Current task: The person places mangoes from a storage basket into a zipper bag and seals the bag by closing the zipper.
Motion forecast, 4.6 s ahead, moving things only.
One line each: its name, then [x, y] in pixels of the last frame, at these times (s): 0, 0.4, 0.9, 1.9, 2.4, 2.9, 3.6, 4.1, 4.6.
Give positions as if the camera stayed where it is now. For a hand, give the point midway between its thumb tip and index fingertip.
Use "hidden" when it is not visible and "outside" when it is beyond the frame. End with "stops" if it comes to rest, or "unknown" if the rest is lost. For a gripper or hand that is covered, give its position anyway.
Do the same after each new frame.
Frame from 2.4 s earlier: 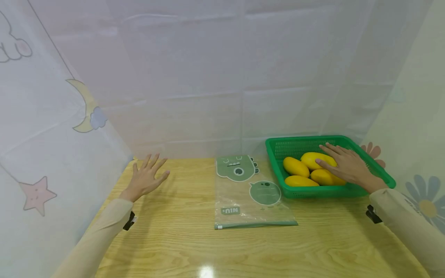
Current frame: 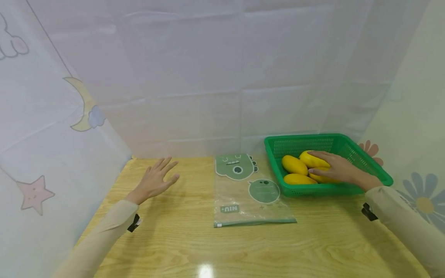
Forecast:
left hand: [182, 170] [184, 170] [188, 172] [196, 177] [199, 179] [203, 182] [208, 188] [214, 194] [219, 199]
right hand: [316, 163] [315, 165] [311, 169] [309, 170] [307, 172] [307, 173] [307, 176] stops

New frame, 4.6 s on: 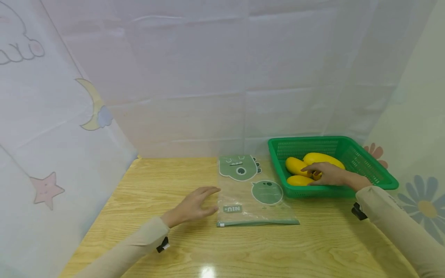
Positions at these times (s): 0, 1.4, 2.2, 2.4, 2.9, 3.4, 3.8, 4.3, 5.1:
left hand: [223, 200] [233, 210] [236, 217] [237, 222] [236, 229] [237, 227] [237, 222] [238, 224] [240, 224]

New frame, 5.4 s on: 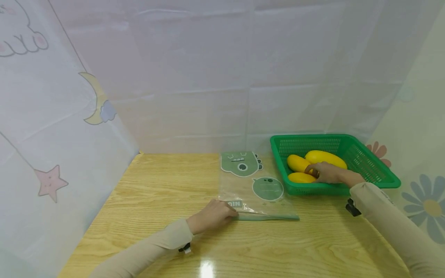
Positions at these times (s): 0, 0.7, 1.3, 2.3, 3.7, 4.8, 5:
yellow mango: [304, 178] [305, 177] [304, 177] [304, 176] [304, 174] [305, 167] [306, 166]
left hand: [240, 219] [240, 213] [241, 202] [240, 200] stops
right hand: [313, 179] [313, 178] [313, 179] [311, 177] [312, 173] [315, 167] [316, 166]

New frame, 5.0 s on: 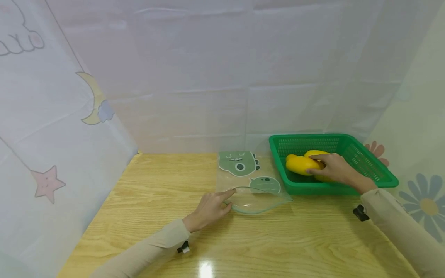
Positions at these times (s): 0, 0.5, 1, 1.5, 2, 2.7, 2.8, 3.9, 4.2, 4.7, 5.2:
yellow mango: [304, 166] [304, 165] [303, 163] [304, 160] [303, 159] [300, 162] [299, 162] [291, 166] [289, 168] [284, 171] [277, 176]
right hand: [314, 165] [315, 164] [315, 162] [316, 160] [316, 160] [314, 163] [313, 163] [306, 168] [303, 169] [299, 173] [291, 178]

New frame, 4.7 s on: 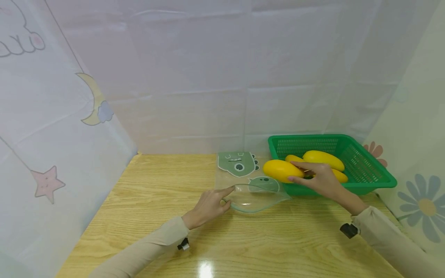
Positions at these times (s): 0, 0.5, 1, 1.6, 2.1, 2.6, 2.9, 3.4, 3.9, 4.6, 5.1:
yellow mango: [283, 171] [276, 176] [272, 181] [267, 187] [265, 190] [261, 194] [259, 196] [256, 198] [256, 198] [254, 200] [253, 203]
right hand: [297, 173] [289, 178] [286, 182] [280, 188] [277, 191] [271, 195] [268, 198] [265, 201] [262, 202] [259, 203] [259, 207]

